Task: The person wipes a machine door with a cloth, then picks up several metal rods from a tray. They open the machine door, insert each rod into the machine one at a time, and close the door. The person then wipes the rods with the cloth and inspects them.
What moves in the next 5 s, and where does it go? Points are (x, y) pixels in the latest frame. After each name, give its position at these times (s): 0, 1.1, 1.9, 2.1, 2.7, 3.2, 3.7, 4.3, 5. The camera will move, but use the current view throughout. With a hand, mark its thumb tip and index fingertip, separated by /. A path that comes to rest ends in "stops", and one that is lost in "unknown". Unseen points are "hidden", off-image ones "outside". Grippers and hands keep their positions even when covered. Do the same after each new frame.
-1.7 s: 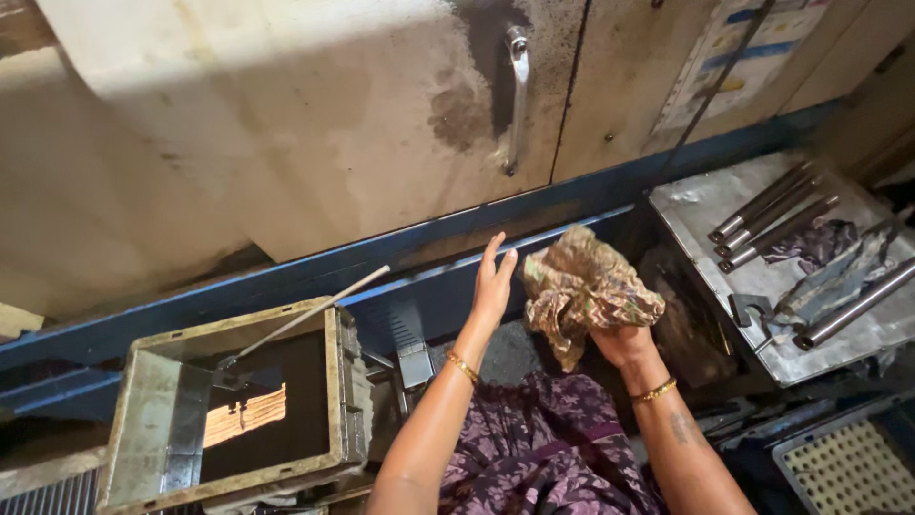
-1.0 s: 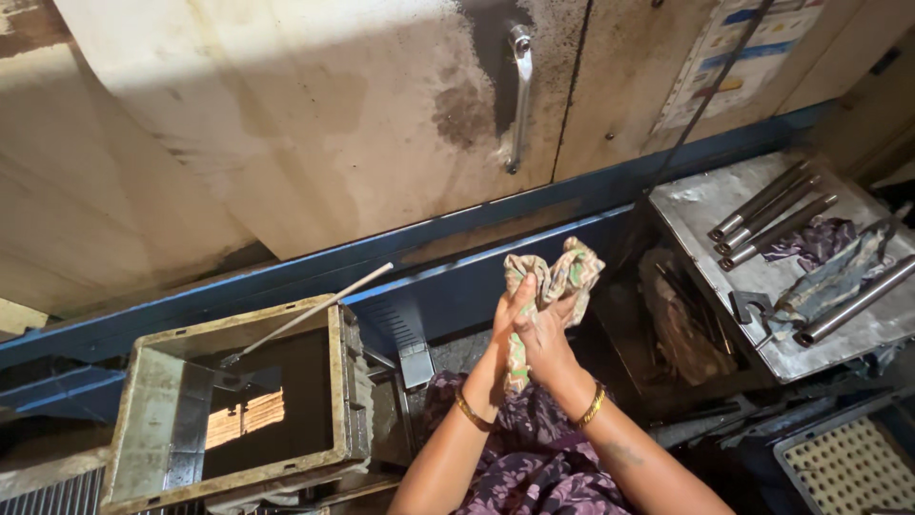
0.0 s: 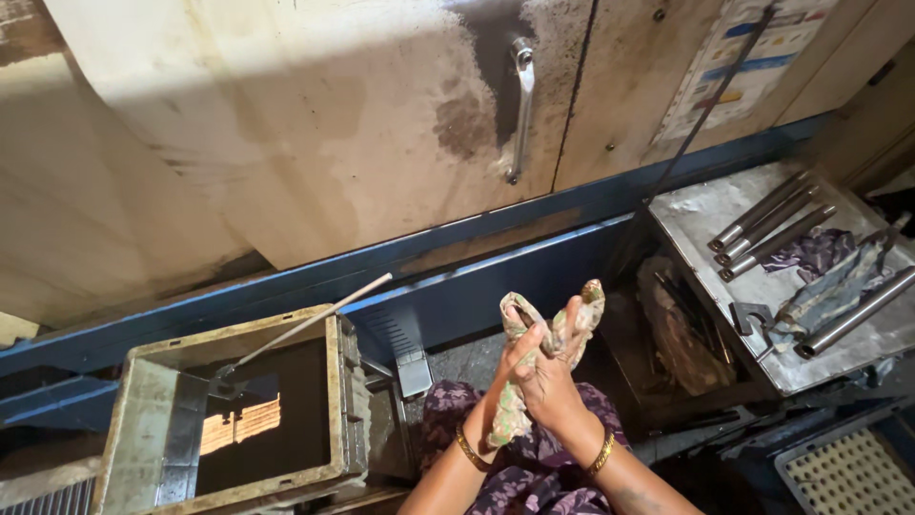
patterned beige cloth rag: (548, 338) (554, 351) (746, 258) (769, 248) stops
left hand: (534, 336)/(559, 330) (570, 416)/(550, 373) (520, 364)/(524, 340) (485, 251)/(488, 233) (412, 6)/outside stops
right hand: (518, 366)/(510, 316) (565, 352)/(552, 339) (723, 270)/(760, 257) (667, 261)/(684, 242) outside outside outside outside outside

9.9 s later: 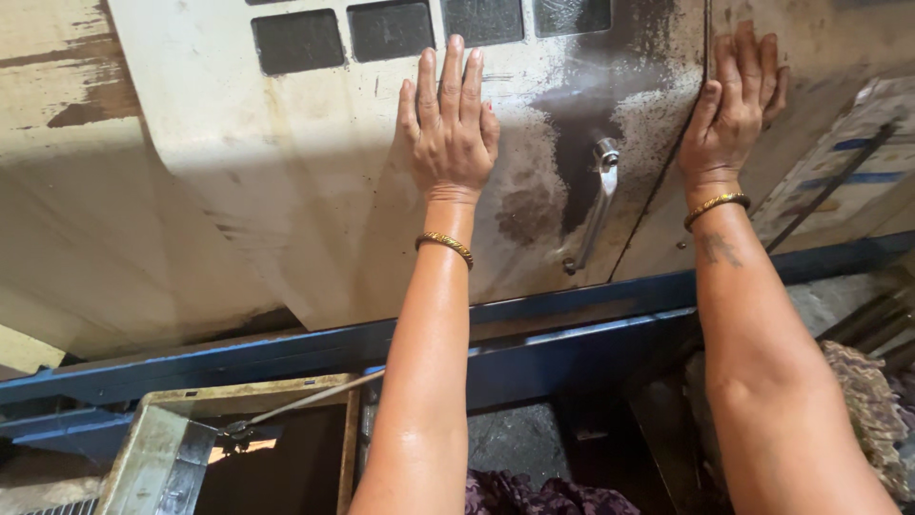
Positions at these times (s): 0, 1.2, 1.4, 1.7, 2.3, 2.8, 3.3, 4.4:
left hand: (482, 100)/(474, 49) (470, 77)/(462, 45) (474, 89)/(469, 51) (474, 87)/(465, 43) (597, 127)/(573, 94) (609, 143)/(587, 126) (602, 141)/(580, 121) (599, 143)/(579, 126)
right hand: (714, 80)/(722, 37) (723, 42)/(721, 22) (730, 29)/(725, 12) (731, 18)/outside (738, 17)/outside (746, 28)/(741, 1) (745, 66)/(743, 13) (731, 437)/(719, 430)

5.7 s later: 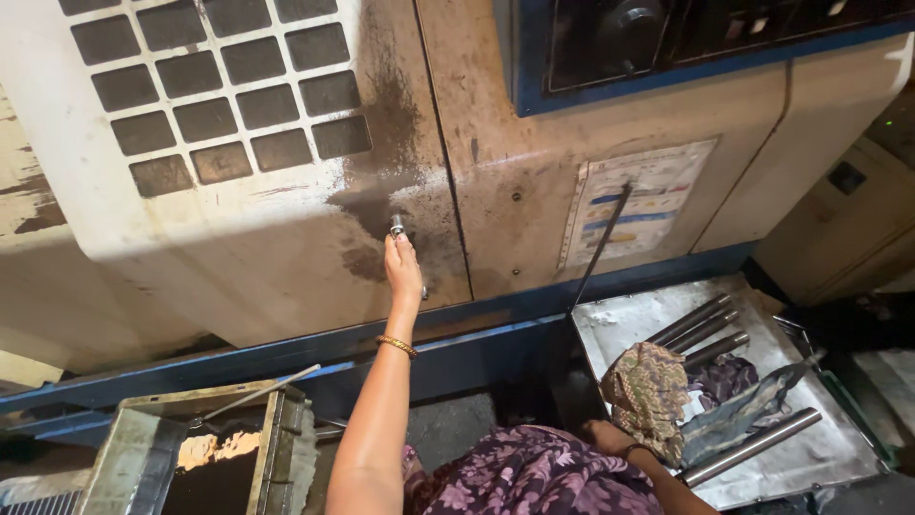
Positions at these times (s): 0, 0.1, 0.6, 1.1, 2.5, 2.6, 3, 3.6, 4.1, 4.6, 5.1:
right hand: (579, 438)/(568, 422) (578, 444)/(569, 429) (576, 441)/(573, 428) (574, 432)/(575, 428) (559, 431)/(561, 429) (534, 390)/(533, 382) (477, 232)/(457, 202) (419, 72)/(402, 38) (437, 70)/(429, 66) stops

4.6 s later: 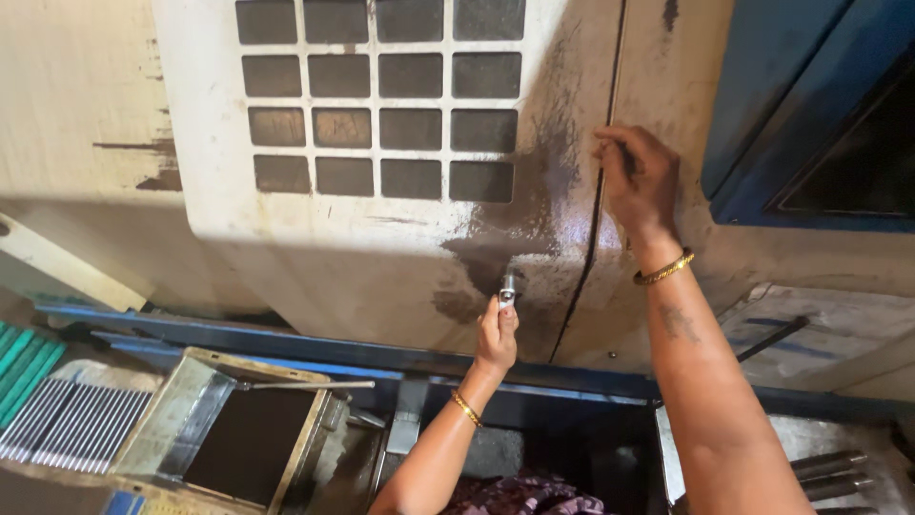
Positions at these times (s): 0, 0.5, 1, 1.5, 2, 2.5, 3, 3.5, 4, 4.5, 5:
right hand: (608, 143)/(599, 133) (603, 141)/(596, 134) (604, 141)/(597, 135) (615, 138)/(635, 101) (568, 143)/(609, 91) (560, 140)/(598, 87) (564, 144)/(602, 93) stops

